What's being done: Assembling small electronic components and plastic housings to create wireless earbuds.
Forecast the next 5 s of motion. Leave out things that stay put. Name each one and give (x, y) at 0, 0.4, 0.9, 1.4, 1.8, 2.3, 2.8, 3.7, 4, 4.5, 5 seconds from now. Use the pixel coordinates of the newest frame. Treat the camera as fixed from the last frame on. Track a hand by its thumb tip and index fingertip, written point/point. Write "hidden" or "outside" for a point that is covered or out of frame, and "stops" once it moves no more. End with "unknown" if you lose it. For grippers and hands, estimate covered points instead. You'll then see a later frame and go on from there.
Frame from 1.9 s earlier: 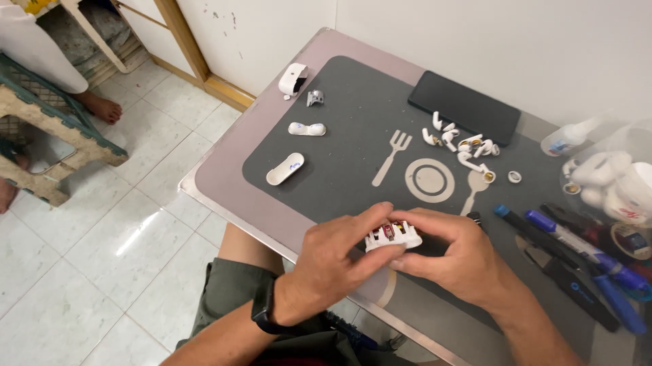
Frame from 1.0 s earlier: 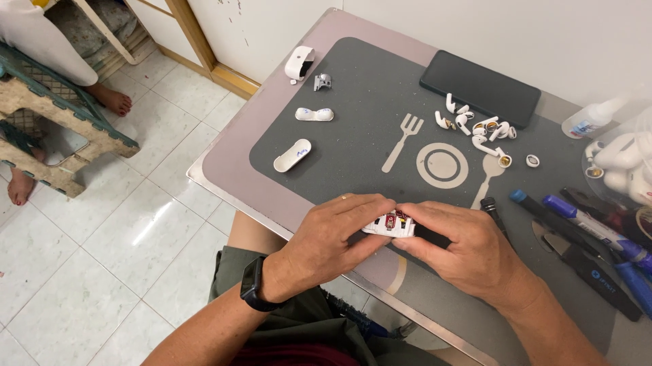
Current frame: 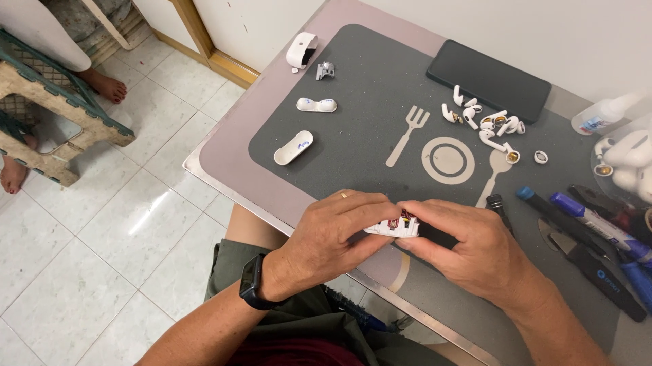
black precision screwdriver: (503, 219) (503, 219) (503, 219) (503, 219) (503, 219) (537, 160) (530, 172) (519, 120) (509, 118) (515, 117) (483, 174)
left hand: (392, 230)/(398, 214) (393, 233)/(395, 217) (389, 220)/(397, 206) (391, 224)/(395, 208) (389, 227)/(397, 197) (393, 223)/(398, 210) (395, 222)/(397, 214) (394, 225)/(397, 208) stops
right hand: (401, 238)/(398, 207) (400, 242)/(399, 208) (404, 220)/(401, 204) (408, 230)/(406, 210) (511, 206)/(523, 210) (529, 173)/(559, 131) (517, 189)/(523, 156) (491, 141)/(509, 112) (486, 141)/(505, 109) (495, 139)/(527, 107) (479, 173)/(495, 148)

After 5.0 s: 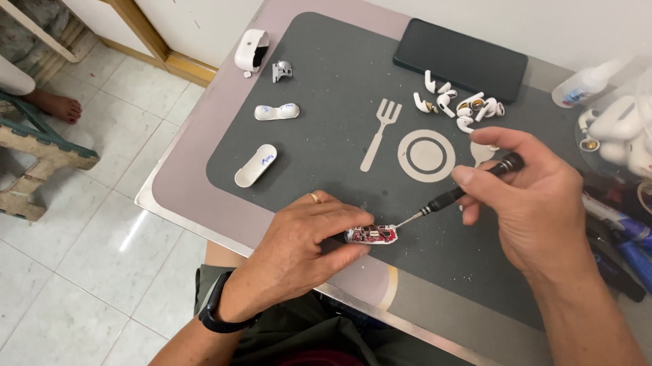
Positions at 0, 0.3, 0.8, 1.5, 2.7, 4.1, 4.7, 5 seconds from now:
black precision screwdriver: (456, 193) (448, 204) (448, 201) (452, 199) (459, 220) (455, 241) (445, 237) (444, 240)
left hand: (372, 246)/(375, 225) (374, 243)/(376, 227) (373, 242)/(375, 228) (374, 246)/(377, 223) (374, 244)/(377, 219) (366, 247)/(364, 226) (363, 246)/(362, 223) (363, 244)/(363, 229)
right hand: (457, 170)/(471, 141) (439, 188)/(444, 156) (439, 186)/(447, 150) (440, 188)/(449, 148) (438, 213)/(449, 179) (455, 264)/(441, 209) (449, 236)/(460, 189) (447, 250)/(452, 193)

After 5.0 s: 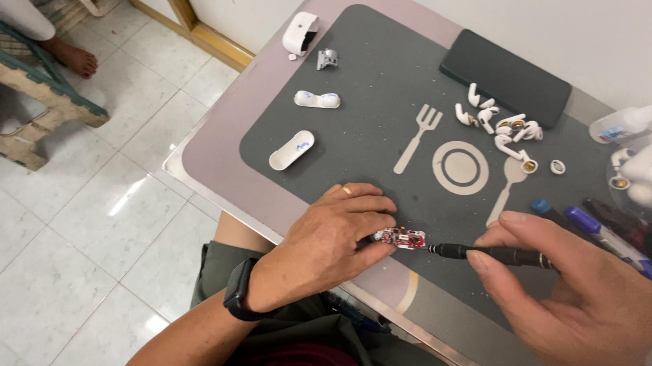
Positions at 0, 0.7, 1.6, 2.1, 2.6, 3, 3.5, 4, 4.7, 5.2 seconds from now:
white case insert with red circuit board: (400, 238) (396, 236) (391, 235) (394, 238) (394, 236) (394, 231) (399, 232) (384, 233) (414, 238) (412, 241)
black precision screwdriver: (486, 255) (447, 248) (415, 239) (402, 240) (403, 237) hidden hidden hidden hidden (566, 189)
left hand: (396, 247)/(396, 231) (395, 244)/(395, 237) (395, 244)/(392, 234) (395, 243)/(410, 227) (399, 246)/(409, 232) (397, 246)/(396, 232) (394, 240)/(388, 237) (392, 239)/(406, 224) (394, 235)/(399, 237) (403, 244)/(417, 229)
right hand: (482, 266)/(499, 210) (445, 238)/(459, 215) (399, 242)/(401, 228) (401, 252)/(360, 201) (384, 243)/(365, 193) (367, 237)/(386, 212) (378, 232)/(386, 206) (393, 242)/(361, 194) (401, 238)/(376, 191) (541, 167)/(602, 102)

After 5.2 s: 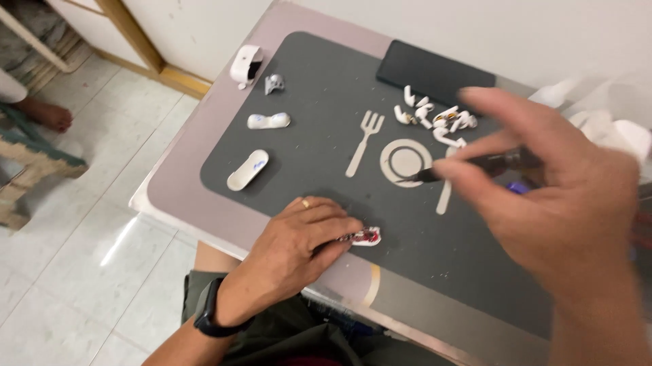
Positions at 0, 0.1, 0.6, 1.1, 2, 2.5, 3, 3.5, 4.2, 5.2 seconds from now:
black precision screwdriver: (464, 169) (474, 171) (449, 154) (441, 159) (438, 215) (433, 215) (435, 215) (435, 215) (442, 218) (394, 236)
right hand: (443, 153)/(471, 93) (470, 154)/(494, 118) (445, 142)/(473, 113) (438, 144)/(462, 118) (441, 201)/(441, 166) (432, 204)/(434, 169) (433, 204)/(436, 167) (433, 204)/(436, 167) (433, 213)/(441, 171) (379, 247)/(374, 204)

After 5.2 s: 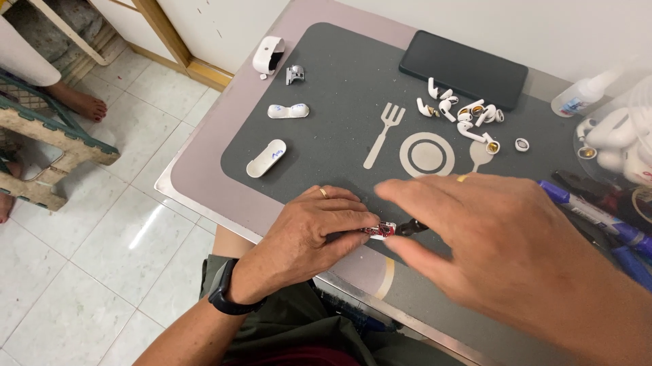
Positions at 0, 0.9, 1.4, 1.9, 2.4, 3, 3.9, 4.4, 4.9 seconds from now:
white case insert with red circuit board: (378, 230) (379, 232) (378, 229) hidden hidden (383, 233) (383, 237) (373, 232) (366, 215)
black precision screwdriver: (410, 228) hidden hidden hidden hidden hidden (449, 240) (473, 257) (490, 265)
left hand: (371, 236)/(382, 220) (369, 237)/(377, 222) (370, 236)/(377, 223) (369, 234)/(371, 227) (372, 234)/(374, 234) (366, 239)/(376, 227) (363, 242)/(373, 231) (361, 238)/(371, 212) (344, 219)/(343, 199)
right hand: (393, 239)/(389, 194) (404, 225)/(364, 194) (385, 217)/(366, 192) (368, 210)/(367, 193) (405, 233)/(357, 195) (381, 244)/(363, 191) (461, 233)/(465, 192) (487, 258)/(487, 255) (414, 208)/(400, 172)

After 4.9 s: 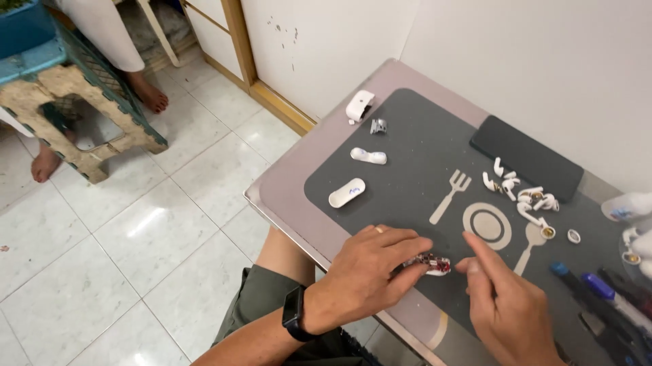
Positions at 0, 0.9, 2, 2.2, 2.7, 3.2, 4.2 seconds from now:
black precision screwdriver: (559, 338) (604, 365) (604, 365) hidden hidden hidden hidden
white charging case outer shell: (360, 105) (375, 94) (455, 242) stops
small silver metal hinge: (378, 126) (378, 126) (379, 114) (379, 111) hidden hidden (520, 186)
hollow white oval case lid: (346, 192) (346, 192) (346, 192) (346, 192) (349, 194) (509, 217) (527, 224)
left hand: (425, 264)/(431, 246) (374, 101)/(380, 90) (377, 127)/(371, 135) (369, 114)/(387, 122) (352, 199)/(342, 172) (520, 235)/(508, 236) (518, 196)/(525, 192)
right hand: (477, 268)/(466, 232) (479, 257)/(476, 230) (487, 254)/(488, 237) (489, 253)/(492, 236) (502, 220)/(499, 203) (515, 227)/(509, 198) (550, 226)/(539, 204)

